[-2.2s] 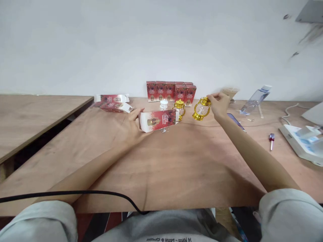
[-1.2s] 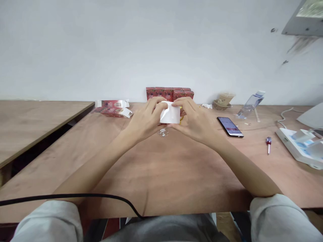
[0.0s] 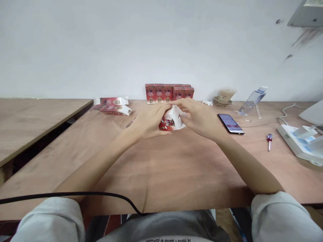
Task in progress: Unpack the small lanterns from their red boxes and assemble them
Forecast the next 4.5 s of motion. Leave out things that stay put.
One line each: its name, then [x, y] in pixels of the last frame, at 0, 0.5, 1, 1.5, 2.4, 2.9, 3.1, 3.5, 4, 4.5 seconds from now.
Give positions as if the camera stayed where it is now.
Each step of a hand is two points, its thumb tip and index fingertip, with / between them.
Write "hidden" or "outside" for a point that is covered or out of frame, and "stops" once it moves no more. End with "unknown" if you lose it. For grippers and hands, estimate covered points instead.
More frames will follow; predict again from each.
red lantern box: [170, 119] [162, 117] [111, 105] [106, 123] stops
gold lantern: [178, 112] [178, 112] [178, 112] [178, 111] [162, 128] [164, 132] [163, 132] [163, 133] [164, 135] [163, 133]
thin wire lantern handle: hidden hidden hidden hidden [173, 128] [178, 129] [177, 132] [180, 132] [179, 138] [181, 123]
left hand: [171, 132]/[173, 107] [164, 121]/[161, 116] [115, 110]/[119, 102] [118, 113]/[118, 92] [163, 135]/[155, 133] [161, 130]/[156, 132] [162, 133]/[155, 132] [158, 129]/[155, 130] [160, 131]/[156, 132] [164, 136]/[155, 128]
right hand: [184, 114]/[170, 106] [179, 113]/[174, 117] [183, 112]/[179, 102] [178, 113]/[176, 103] [179, 134]/[177, 131] [184, 128]/[180, 136] [177, 134]/[177, 139] [184, 126]/[186, 131] [177, 131]/[178, 134] [181, 127]/[183, 128]

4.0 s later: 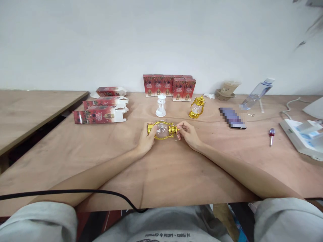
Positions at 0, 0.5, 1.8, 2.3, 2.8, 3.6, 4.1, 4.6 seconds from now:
gold lantern: [163, 130] [161, 128] [158, 133] stops
thin wire lantern handle: [178, 132] [181, 117] [175, 121] stops
small white battery cover: hidden [151, 127] [163, 136] [164, 136] [164, 138] [171, 130] [176, 123] [176, 123]
left hand: [159, 125]/[154, 127] [162, 131]/[153, 122] [165, 137]/[166, 130] stops
right hand: [177, 126]/[178, 129] [181, 121]/[183, 123] [177, 121]/[178, 123] [173, 131]/[173, 131] [168, 136]/[167, 136] [175, 127]/[174, 130] [177, 120]/[178, 123] [163, 137]/[164, 139]

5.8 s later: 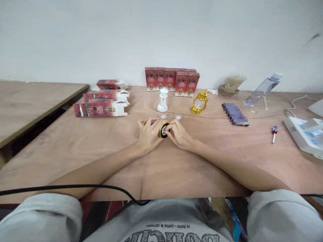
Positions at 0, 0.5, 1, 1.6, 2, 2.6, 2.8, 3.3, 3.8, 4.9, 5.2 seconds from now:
gold lantern: [159, 129] [160, 129] [160, 129] [160, 129] [161, 129] [160, 129] [160, 129] [160, 129] [155, 121] [159, 122] [162, 131]
left hand: [167, 129]/[167, 123] [166, 129]/[167, 123] [167, 129]/[167, 123] [166, 129]/[168, 122] [166, 130]/[168, 123] [166, 130]/[166, 124] [166, 130]/[167, 123] [165, 131]/[166, 123] [165, 125]/[171, 122] [167, 125]/[161, 115] [170, 134]/[166, 123]
right hand: [166, 132]/[166, 133] [166, 134]/[165, 131] [167, 133]/[166, 131] [167, 133]/[166, 132] [166, 132]/[167, 134] [168, 134]/[166, 135] [174, 124]/[173, 125] [180, 116]/[181, 118] [175, 124]/[170, 125] [179, 111]/[174, 110] [176, 117]/[170, 114]

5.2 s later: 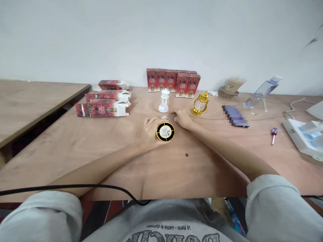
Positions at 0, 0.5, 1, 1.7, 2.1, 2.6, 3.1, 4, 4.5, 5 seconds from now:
gold lantern: [164, 131] [166, 133] [166, 133] [167, 132] [166, 131] [166, 133] [167, 133] [168, 134] [168, 135] [169, 137]
tiny black switch cap: [187, 155] [187, 155] [181, 147] [173, 135] [174, 135] [174, 135] hidden hidden hidden hidden
left hand: [172, 135]/[168, 124] [172, 139]/[168, 126] [173, 138]/[169, 124] [174, 137]/[170, 122] [173, 137]/[168, 117] [173, 138]/[167, 127] [174, 139]/[170, 125] [174, 140]/[173, 124] [175, 142]/[174, 125] [175, 143]/[175, 127]
right hand: [177, 118]/[171, 115] [183, 148]/[179, 145] [185, 145]/[178, 144] [179, 137]/[171, 138] [178, 137]/[174, 137] [181, 136]/[174, 138] [184, 135]/[177, 138] [183, 136]/[177, 140] [181, 137]/[177, 140] [177, 142]/[177, 130]

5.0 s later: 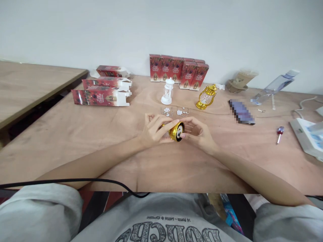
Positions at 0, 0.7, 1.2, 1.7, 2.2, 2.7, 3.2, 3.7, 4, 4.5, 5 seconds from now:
gold lantern: [172, 130] [173, 127] [173, 128] [169, 131] [169, 133] [169, 134] [170, 137] [172, 140] [173, 141] [174, 137] [182, 134]
tiny black switch cap: hidden [178, 134] [177, 135] hidden hidden hidden hidden hidden [177, 146] [175, 141] hidden
left hand: [178, 137]/[179, 120] [177, 134]/[176, 117] [176, 139]/[175, 113] [174, 146]/[173, 120] [174, 149]/[174, 123] [175, 150]/[172, 124] [176, 151]/[176, 128] [177, 149]/[176, 140] [178, 150]/[175, 139] [176, 147]/[176, 130] [179, 154]/[182, 156]
right hand: [180, 137]/[180, 123] [179, 134]/[184, 123] [181, 135]/[179, 135] [178, 137]/[175, 135] [179, 140]/[176, 140] [181, 140]/[177, 140] [181, 143]/[176, 142] [186, 148]/[179, 148] [182, 146]/[184, 145] [182, 151]/[180, 122] [177, 123]/[174, 130]

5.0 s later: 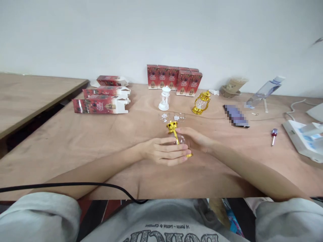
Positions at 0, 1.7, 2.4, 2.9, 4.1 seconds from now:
gold lantern: [179, 139] [181, 97] stops
gold lantern: [201, 103] [199, 108] [171, 118] [164, 121] [161, 116]
thin wire lantern handle: hidden hidden [180, 121] [180, 122] [171, 134]
left hand: [177, 159]/[180, 161] [178, 143]/[177, 124] [168, 132]/[162, 123] [154, 117]/[154, 118] [158, 121]/[148, 112]
right hand: [174, 129]/[171, 135] [216, 99]/[206, 97] [175, 128]/[178, 125] [185, 115]/[185, 125] [171, 140]/[171, 136]

